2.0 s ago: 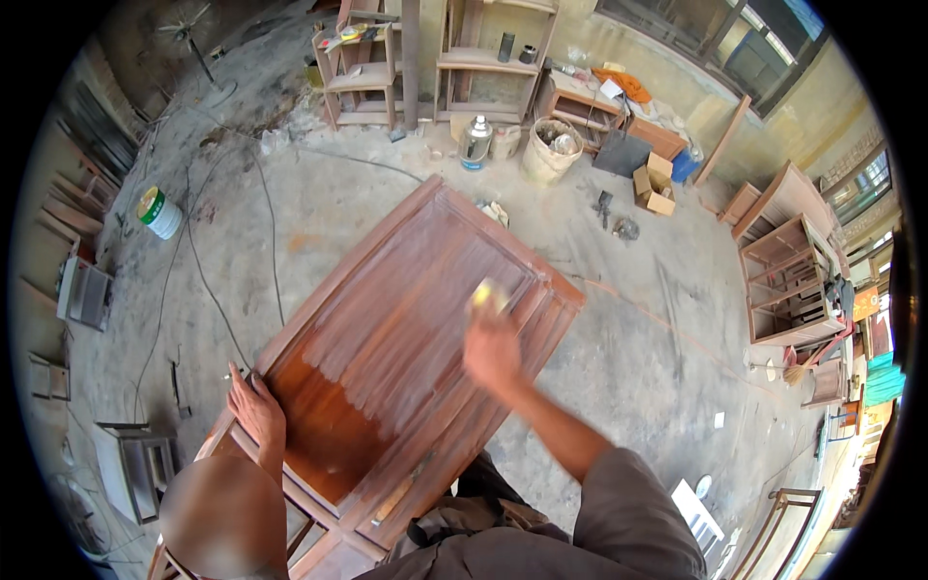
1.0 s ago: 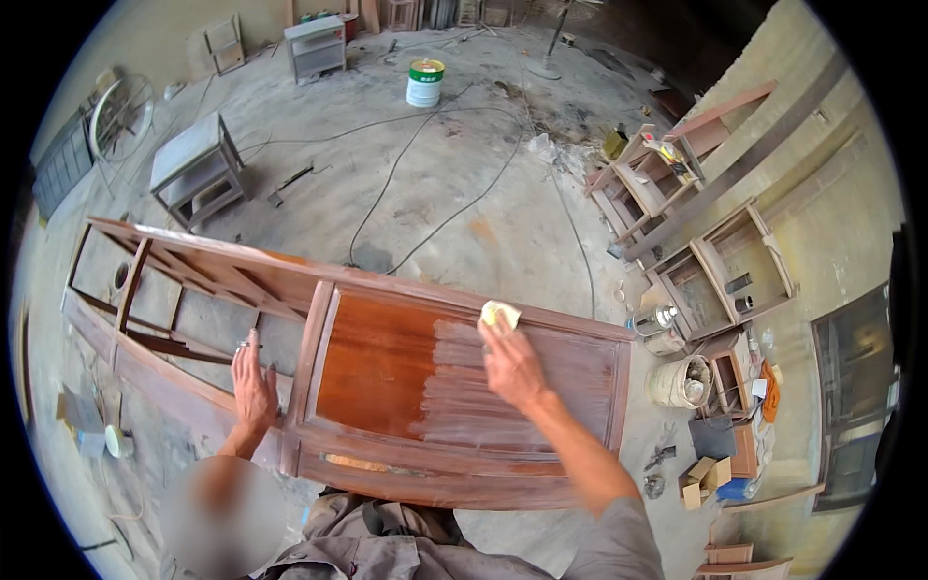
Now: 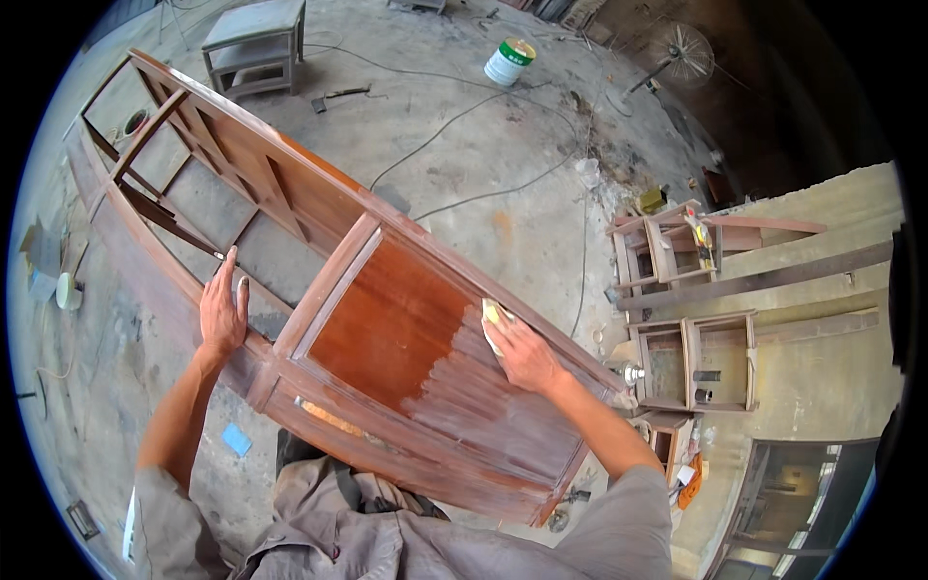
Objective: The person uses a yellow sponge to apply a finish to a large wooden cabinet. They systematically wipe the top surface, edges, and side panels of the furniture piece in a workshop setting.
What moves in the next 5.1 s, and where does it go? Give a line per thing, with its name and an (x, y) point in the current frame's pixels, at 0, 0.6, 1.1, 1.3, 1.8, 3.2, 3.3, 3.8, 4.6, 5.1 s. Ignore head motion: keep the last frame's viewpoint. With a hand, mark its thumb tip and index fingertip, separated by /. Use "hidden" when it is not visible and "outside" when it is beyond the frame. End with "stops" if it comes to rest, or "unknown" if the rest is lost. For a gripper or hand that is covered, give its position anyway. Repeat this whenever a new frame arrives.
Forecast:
yellow sponge pad: (494, 320) (426, 263) (397, 244) (426, 265) (446, 287) (449, 280) (415, 252) (347, 308) (362, 370) (328, 353)
right hand: (500, 354)/(487, 321) (420, 295)/(415, 259) (389, 268)/(384, 236) (424, 295)/(415, 263) (451, 320)/(434, 288) (467, 297)/(435, 269) (439, 274)/(409, 247) (359, 331)/(341, 303) (371, 403)/(353, 369) (328, 390)/(318, 357)

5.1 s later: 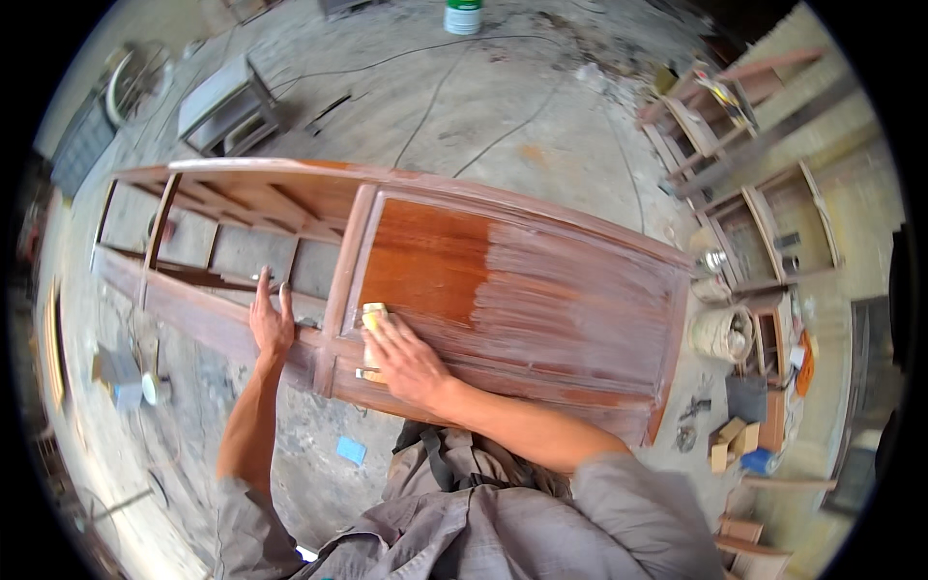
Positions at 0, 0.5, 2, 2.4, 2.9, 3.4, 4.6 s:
yellow sponge pad: (374, 322) (582, 356) (470, 353) (443, 329) (429, 335) (485, 342) (405, 284)
cigarette: (257, 277) outside (632, 190) (633, 198) stops
left hand: (285, 287)/(265, 266) outside (474, 375)/(458, 340) (461, 355)/(437, 321) (443, 357)/(415, 329) (486, 366)/(468, 324) (421, 304)/(388, 277)
right hand: (386, 357)/(366, 329) (604, 353)/(585, 341) (633, 184)/(628, 188) (632, 184)/(632, 194) (632, 194)/(632, 201) (632, 197)/(633, 203) (629, 201)/(632, 206)

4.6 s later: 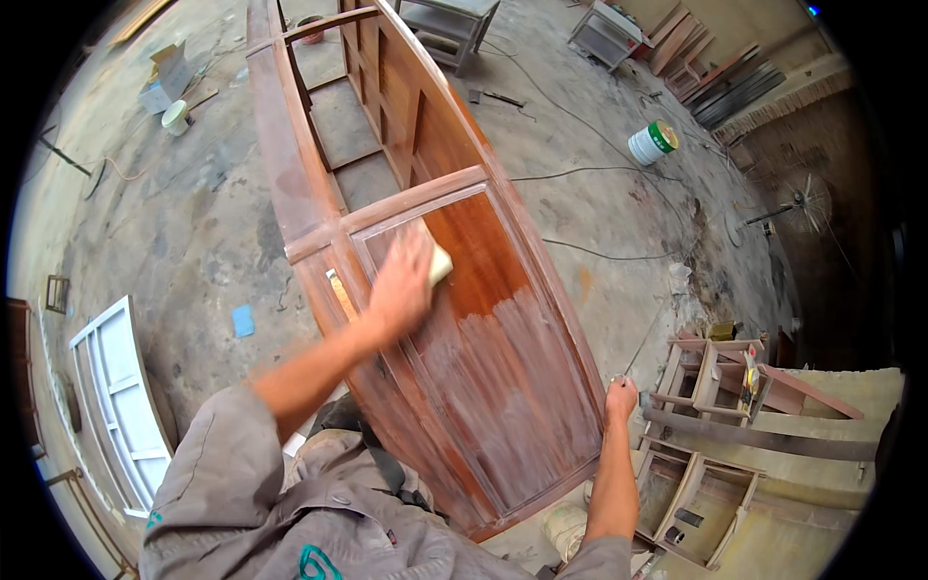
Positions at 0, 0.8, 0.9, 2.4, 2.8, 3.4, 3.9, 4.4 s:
yellow sponge pad: (432, 257) (485, 354) (474, 292) (491, 223) (523, 295) (475, 221) (508, 340) (446, 248)
left hand: (425, 281)/(428, 239) (469, 347)/(483, 308) (462, 315)/(474, 278) (488, 246)/(492, 213) (509, 301)/(514, 266) (475, 246)/(476, 211) (496, 358)/(514, 321) (442, 271)/(446, 236)

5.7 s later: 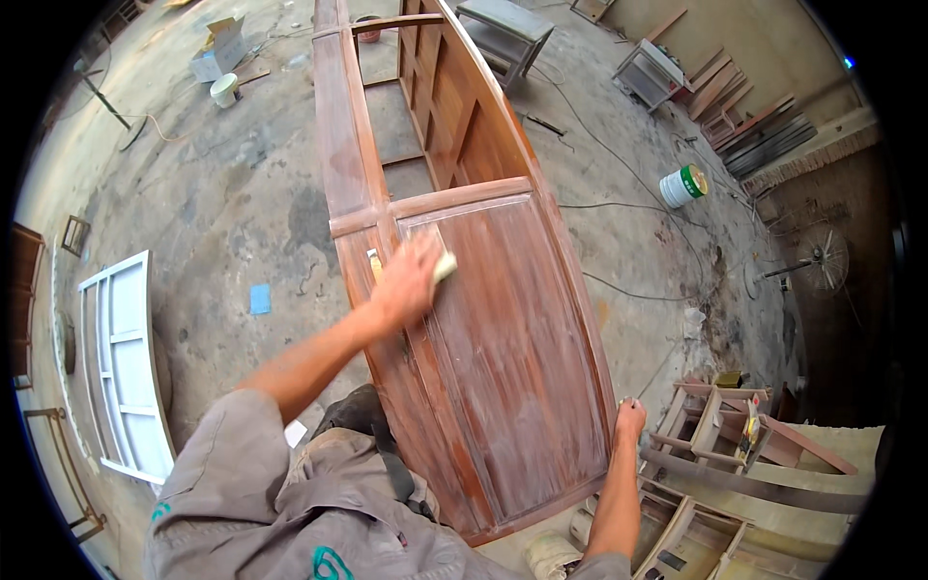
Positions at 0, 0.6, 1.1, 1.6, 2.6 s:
yellow sponge pad: (438, 258) (552, 280) (502, 122) (510, 130) (490, 100)
cigarette: (632, 403) (629, 404) (641, 431) (591, 261) (595, 299)
left hand: (433, 291)/(443, 256) (536, 301)/(566, 272) (496, 153)/(521, 138) (497, 146)/(518, 131) (472, 104)/(493, 92)
right hand: (627, 399)/(624, 405) (628, 398)/(625, 403) (636, 429)/(632, 435) (593, 253)/(586, 273) (600, 288)/(588, 308)

